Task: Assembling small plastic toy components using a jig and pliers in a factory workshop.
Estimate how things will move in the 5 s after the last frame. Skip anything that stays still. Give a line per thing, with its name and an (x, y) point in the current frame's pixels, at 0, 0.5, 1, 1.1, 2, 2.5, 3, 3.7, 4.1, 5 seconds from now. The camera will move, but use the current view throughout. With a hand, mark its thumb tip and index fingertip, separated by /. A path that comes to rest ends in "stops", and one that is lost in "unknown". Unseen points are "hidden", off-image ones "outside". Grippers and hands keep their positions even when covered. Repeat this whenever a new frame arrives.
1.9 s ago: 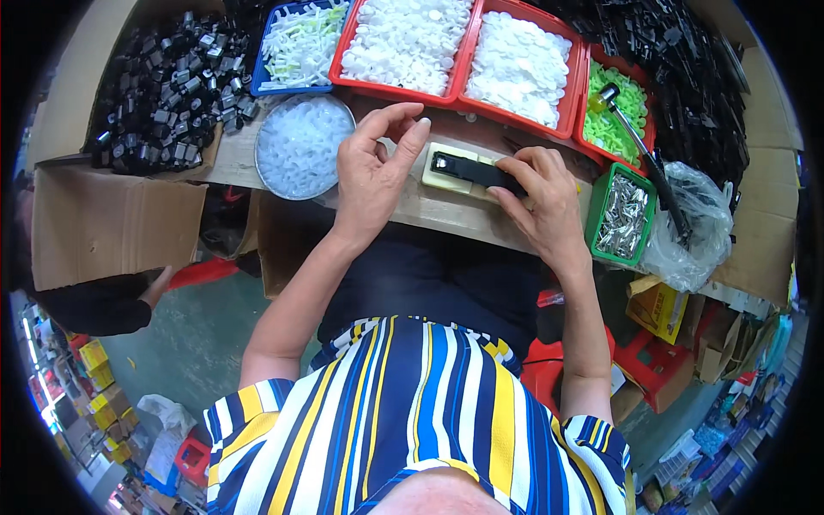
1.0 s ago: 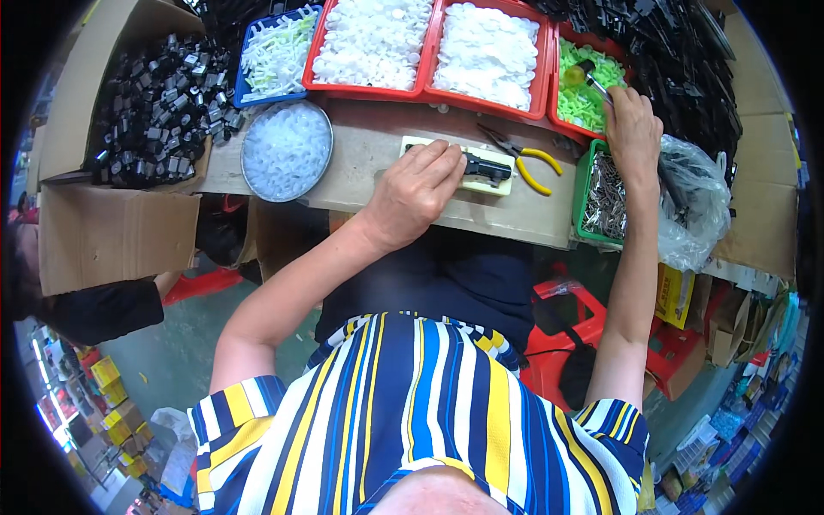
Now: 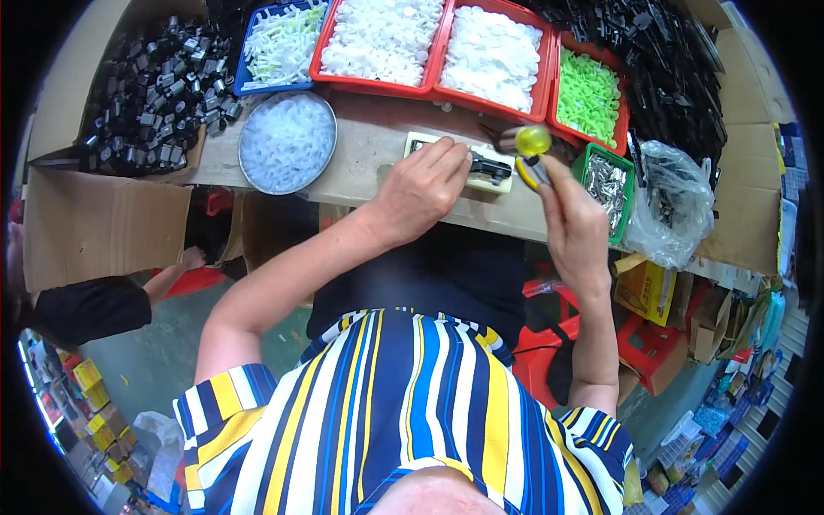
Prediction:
black plastic toy assembly: (472, 162) (456, 160) (450, 158) (460, 159) (475, 163) (472, 146) (447, 141) (470, 167) (466, 179) (474, 188)
small yellow-faced mallet: (566, 206) (530, 185) (521, 201) (549, 210) (559, 212) (628, 143) stops
yellow-handled pliers: (518, 157) (518, 157) (518, 157) (518, 157) (518, 157) (518, 157) (523, 156) (546, 179) (538, 190) (533, 207)
left hand: (453, 181)/(464, 160) (458, 202)/(467, 182) (433, 192)/(439, 172) (431, 191)/(438, 171) (461, 186)/(467, 162) (462, 162)/(474, 123) (459, 161)/(461, 133) (470, 186)/(474, 158) (488, 195)/(489, 184) (500, 203)/(477, 198)
right hand: (543, 187)/(545, 157) (502, 177)/(502, 133) (505, 188)/(504, 156) (513, 194)/(516, 160) (536, 193)/(541, 169) (596, 118)/(601, 104) (530, 179)/(535, 165) (554, 203)/(550, 186) (545, 206)/(542, 199) (535, 226)/(539, 216)

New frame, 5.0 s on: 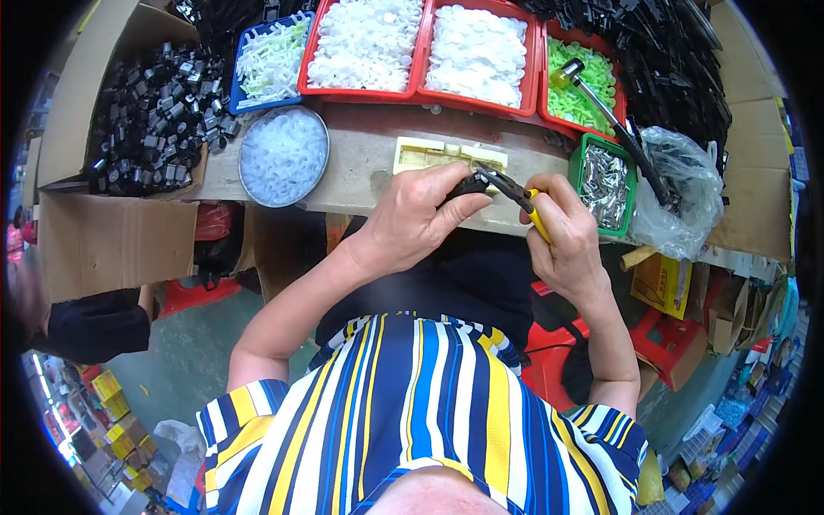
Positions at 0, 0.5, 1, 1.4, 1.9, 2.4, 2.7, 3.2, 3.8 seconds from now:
black plastic toy assembly: (463, 188) (456, 196) (440, 202) (445, 201) hidden hidden hidden hidden hidden
yellow-handled pliers: (527, 203) (519, 211) (500, 200) (503, 210) (517, 150) stops
left hand: (490, 202)/(469, 198) (470, 214)/(450, 224) (459, 221)/(441, 202) (461, 222)/(446, 208) (326, 259)/(312, 251) (439, 202)/(440, 190) (411, 172)/(408, 163) (418, 177)/(414, 164) (393, 194)/(389, 186)
right hand: (532, 223)/(534, 213) (530, 225)/(525, 215) (520, 222)/(505, 197) (512, 230)/(507, 215) (530, 175)/(532, 156) (533, 30)/(535, 15) (539, 19)/(537, 4) outside outside

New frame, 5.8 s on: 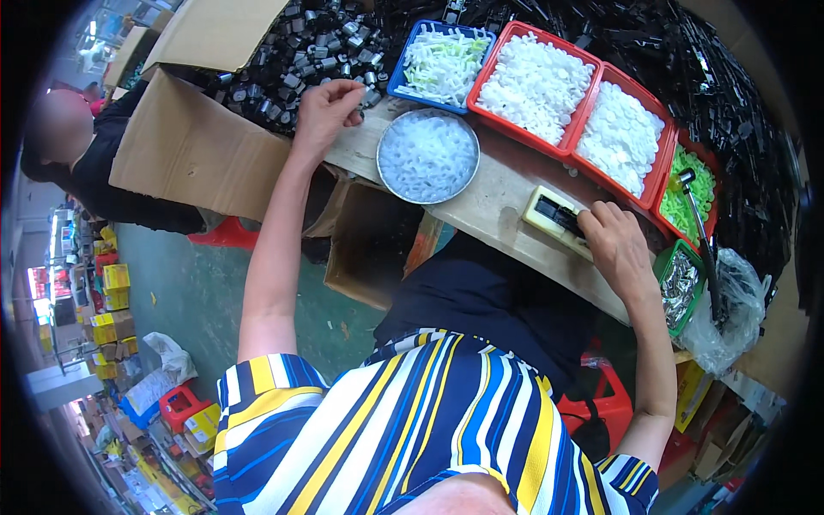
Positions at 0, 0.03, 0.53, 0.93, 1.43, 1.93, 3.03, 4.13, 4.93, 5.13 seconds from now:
small dark glossy plastic cap: (359, 111) (364, 105) (529, 190) (557, 209) (549, 206) stops
small white plastic gear: hidden hidden hidden hidden hidden hidden hidden (588, 227) (602, 260) (604, 257)
small metal pin: hidden hidden hidden hidden hidden hidden hidden (687, 287) (610, 266) (607, 263)
left hand: (364, 95)/(365, 93) (366, 92)/(368, 91) (521, 175)/(525, 180) (554, 192)/(556, 195) (545, 199)/(543, 197) (540, 202)/(537, 198) (550, 64)/(548, 57) (584, 214)/(590, 216) (596, 246)/(601, 248) (594, 248)/(596, 248)
right hand: (587, 230)/(587, 223) (589, 234)/(589, 226) (589, 239)/(584, 221) (556, 223)/(564, 199) (550, 220)/(559, 205) (636, 249)/(644, 239) (680, 293)/(684, 293) (684, 290)/(687, 290) (613, 270)/(621, 266) (608, 268)/(617, 264)

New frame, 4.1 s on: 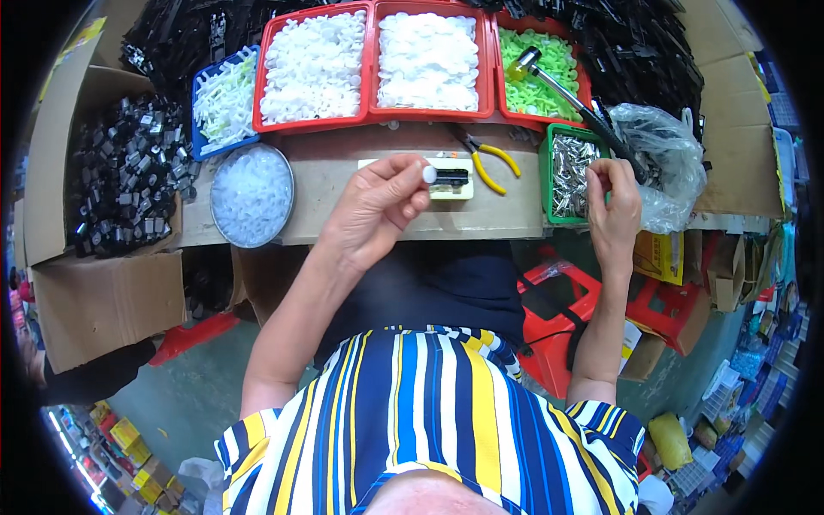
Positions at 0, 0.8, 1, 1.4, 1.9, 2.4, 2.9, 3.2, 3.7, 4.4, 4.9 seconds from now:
small white plastic gear: (429, 174) (463, 198) (461, 195) (452, 206) (444, 206) (408, 180) (398, 176) (399, 175) (404, 171) (399, 177) (399, 177)
small metal pin: (591, 169) (469, 202) (464, 200) (458, 209) (447, 207) (410, 179) (400, 175) (401, 174) (406, 171) hidden hidden
left hand: (412, 166)/(422, 163) (443, 190)/(453, 187) (442, 193)/(448, 190) (436, 206)/(438, 194) (440, 219)/(447, 189) (396, 207)/(392, 181) (400, 209)/(401, 185) (401, 206)/(399, 183) (404, 199)/(403, 183) (439, 90)/(443, 83) (451, 85)/(442, 79)
right hand: (588, 174)/(592, 171) (475, 203)/(480, 196) (470, 204)/(474, 197) (456, 217)/(466, 200) (451, 211)/(453, 201) (421, 179)/(421, 167) (416, 177)/(414, 166) (413, 175)/(414, 167) (424, 172)/(426, 163) (583, 177)/(586, 170) (540, 153)/(541, 145)

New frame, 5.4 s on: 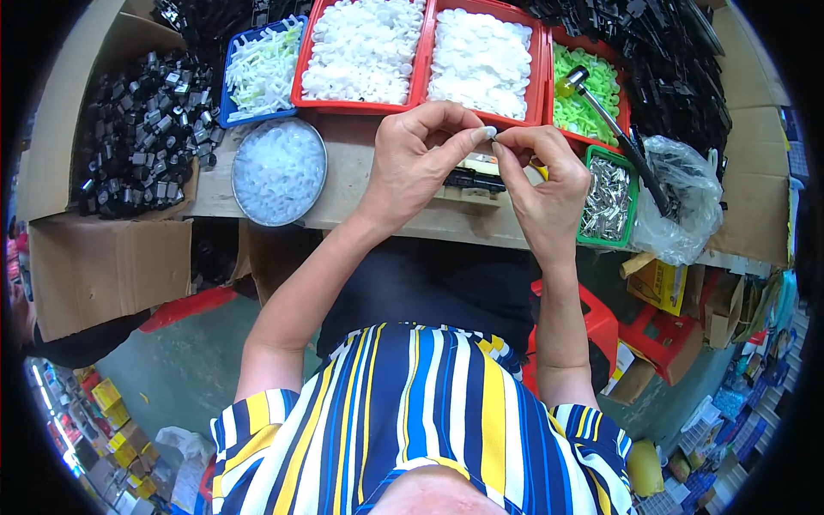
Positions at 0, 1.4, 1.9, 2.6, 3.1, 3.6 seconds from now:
small white plastic gear: (489, 133) (441, 174) (444, 171) hidden hidden hidden
small metal pin: (494, 139) (449, 175) (448, 176) hidden hidden hidden
left hand: (480, 134)/(480, 130) (428, 187)/(426, 176) (433, 207)/(442, 187) (444, 211)/(453, 193) (564, 117)/(561, 110) (561, 105)/(558, 99)
right hand: (501, 149)/(506, 139) (464, 180)/(467, 173) (459, 182)/(461, 177) (525, 178)/(524, 164) (609, 195)/(611, 191) (610, 192)/(612, 191)

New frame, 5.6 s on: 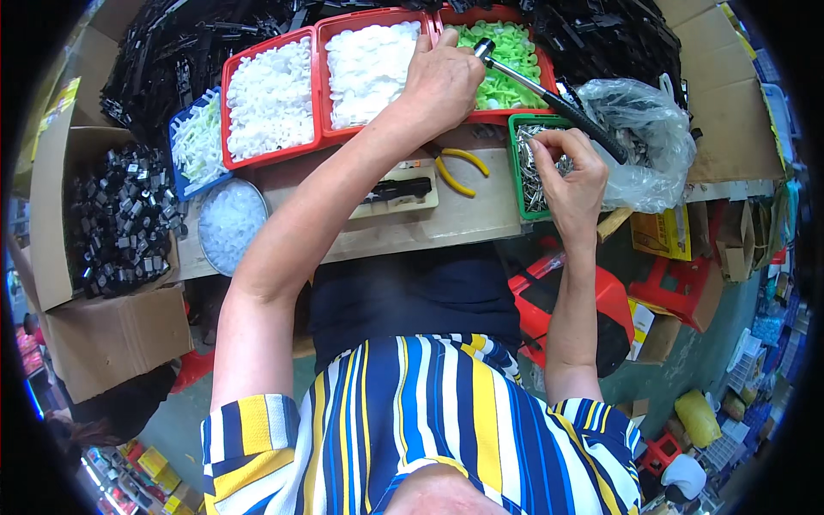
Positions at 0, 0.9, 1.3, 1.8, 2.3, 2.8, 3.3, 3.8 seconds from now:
small green plastic gear: hidden (467, 125) (446, 137) (445, 146) (436, 166) (414, 174) (396, 175) (384, 190)
small metal pin: (530, 140) (488, 129) (457, 140) (451, 150) (441, 166) (419, 177) (402, 175) (388, 192)
left hand: (466, 84)/(462, 80) (457, 125)/(454, 123) (435, 142)/(434, 139) (436, 150)/(433, 149) (423, 170)/(428, 174) (412, 190)/(411, 159) (394, 196)/(387, 170) (374, 212)/(370, 197)
right hand: (537, 145)/(540, 140) (498, 136)/(504, 131) (466, 147)/(470, 140) (459, 154)/(460, 145) (449, 170)/(444, 157) (427, 184)/(424, 173) (415, 185)/(415, 178) (397, 192)/(398, 188)

